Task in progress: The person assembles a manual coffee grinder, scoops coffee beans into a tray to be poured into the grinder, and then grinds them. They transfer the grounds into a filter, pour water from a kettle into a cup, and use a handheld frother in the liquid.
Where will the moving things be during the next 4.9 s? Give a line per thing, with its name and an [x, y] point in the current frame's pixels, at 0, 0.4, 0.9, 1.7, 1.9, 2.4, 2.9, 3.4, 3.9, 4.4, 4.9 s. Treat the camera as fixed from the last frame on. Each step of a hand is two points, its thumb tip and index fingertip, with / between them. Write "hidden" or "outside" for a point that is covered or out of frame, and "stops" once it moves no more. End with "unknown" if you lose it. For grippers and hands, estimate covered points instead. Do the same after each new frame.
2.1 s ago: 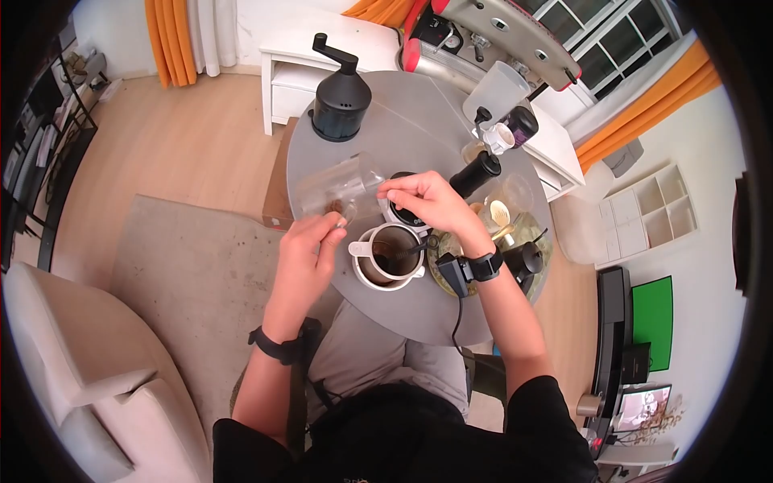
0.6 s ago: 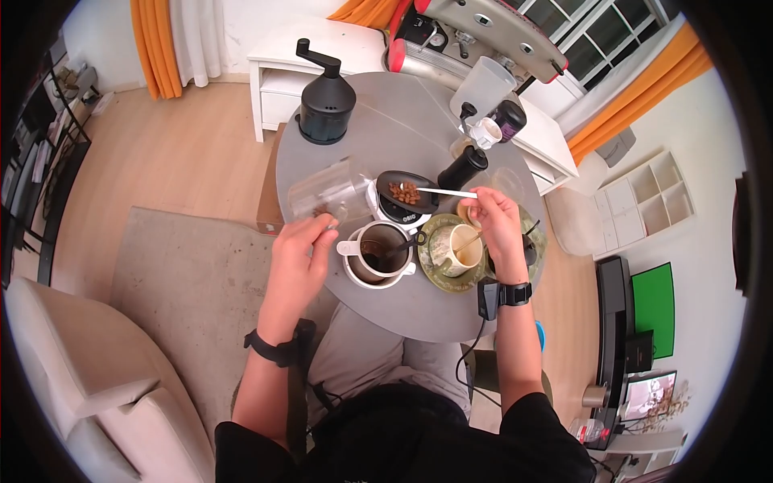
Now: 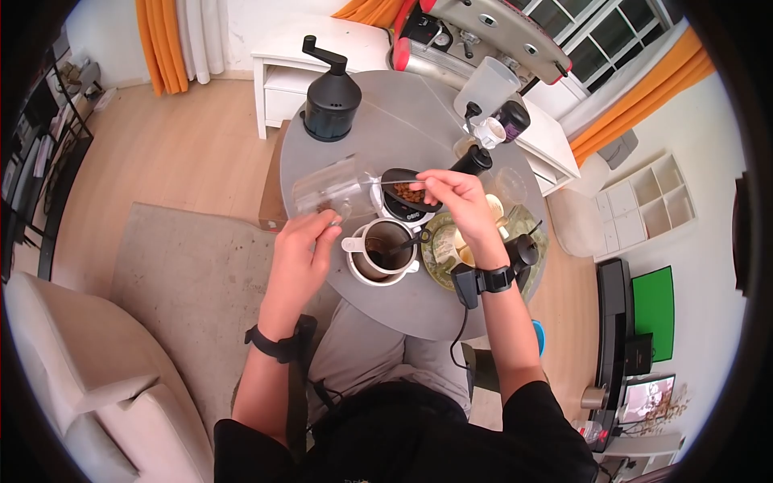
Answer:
long metal spoon: [389, 182] [362, 186] [362, 195] stops
black coffee bean tray: [408, 191] [408, 191] [408, 191] [402, 185] [404, 186] [406, 187] [406, 187] [405, 187] [405, 187] [405, 197] [393, 205]
right hand: [431, 178]/[417, 174] [385, 186]/[375, 179] [416, 214]/[406, 203] [427, 229]/[408, 209] [427, 228]/[410, 210] [429, 228]/[419, 217] [426, 224]/[425, 218] [425, 217]/[422, 210] [415, 202]/[417, 171] [414, 214]/[412, 171] [388, 198]/[392, 195]

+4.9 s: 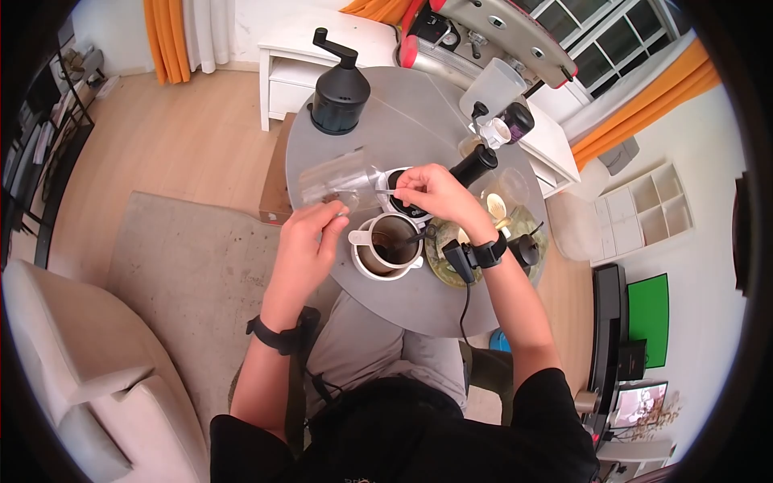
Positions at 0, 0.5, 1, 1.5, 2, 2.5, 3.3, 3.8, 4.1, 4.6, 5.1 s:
long metal spoon: [370, 192] [366, 182] [365, 179] [361, 183] [370, 177] [397, 167] [421, 163] [360, 181] [367, 192] [371, 175] [422, 161]
right hand: [395, 193]/[399, 190] [388, 179]/[384, 179] [383, 164]/[374, 162] [379, 178]/[368, 177] [395, 163]/[380, 168] [445, 153]/[429, 154] [466, 156]/[448, 154] [381, 174]/[368, 172] [385, 180]/[373, 183] [406, 158]/[390, 164] [471, 154]/[454, 156]

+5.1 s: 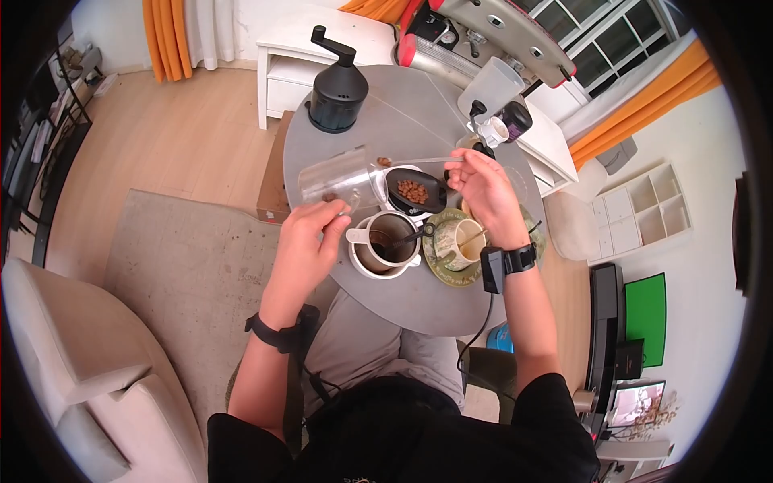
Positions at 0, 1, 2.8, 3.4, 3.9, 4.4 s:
long metal spoon: [420, 159] [362, 178] [436, 171] [363, 176] [366, 189] [376, 171]
right hand: [470, 152]/[452, 154] [391, 174]/[379, 172] [477, 169]/[463, 165] [386, 170]/[374, 168] [383, 178]/[371, 183] [416, 154]/[400, 158]

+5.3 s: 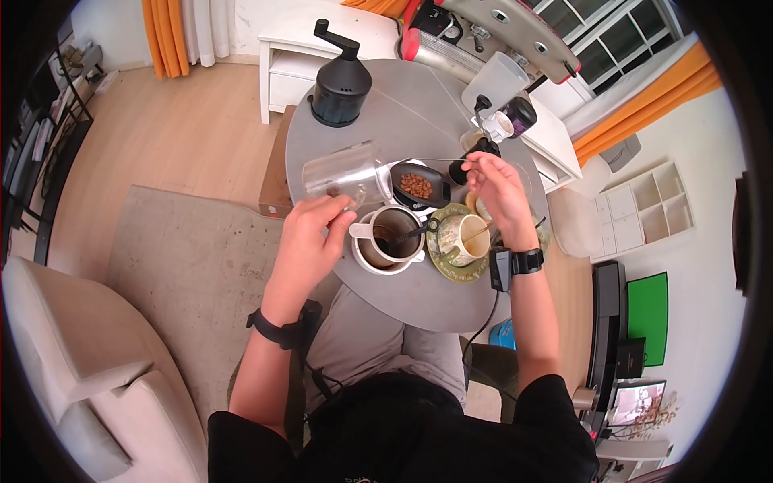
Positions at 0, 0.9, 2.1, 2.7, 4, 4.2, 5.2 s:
long metal spoon: [429, 159] [373, 185] [449, 171] [372, 174] [419, 166] [444, 165] [369, 173]
right hand: [482, 159]/[468, 156] [392, 171]/[378, 176] [493, 166]/[478, 165] [405, 164]/[391, 162] [464, 154]/[446, 156] [488, 158]/[472, 159] [399, 158]/[386, 157]

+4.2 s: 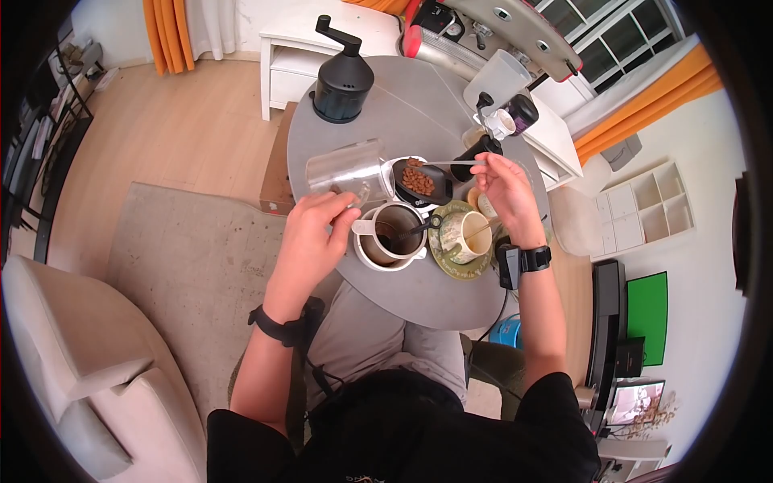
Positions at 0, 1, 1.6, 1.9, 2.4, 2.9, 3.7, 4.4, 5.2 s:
long metal spoon: [447, 162] [371, 169] [375, 178] [389, 159] [445, 161] [424, 154] [371, 178] [384, 161] [454, 170]
right hand: [491, 156]/[475, 157] [402, 154]/[388, 154] [400, 163]/[385, 168] [429, 144]/[412, 148] [489, 153]/[474, 155] [474, 149]/[459, 147] [390, 167]/[379, 173] [422, 144]/[406, 149] [497, 165]/[484, 165]

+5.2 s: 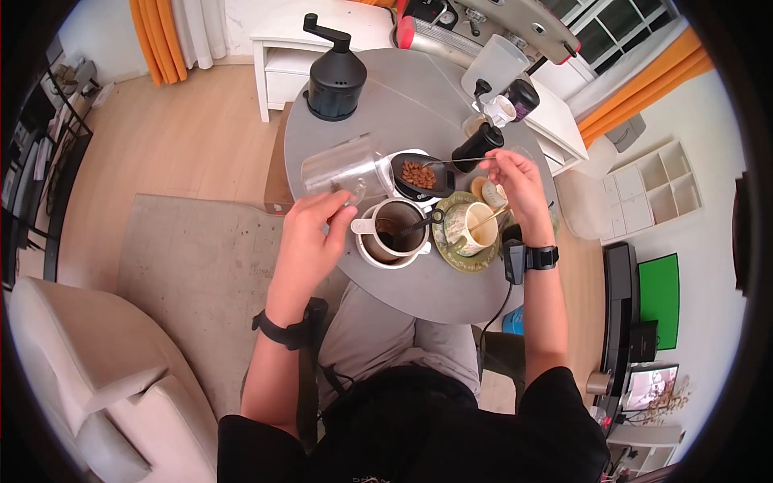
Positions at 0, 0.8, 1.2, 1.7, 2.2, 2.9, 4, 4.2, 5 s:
long metal spoon: [454, 161] [366, 174] [370, 168] [417, 149] [462, 156] [366, 168] [412, 150] [445, 149] [397, 153]
right hand: [498, 153]/[485, 154] [383, 161]/[373, 164] [398, 146]/[385, 156] [460, 137]/[444, 142] [506, 152]/[492, 152] [389, 162]/[378, 160] [457, 135]/[441, 139] [490, 141]/[475, 143] [440, 141]/[426, 144]

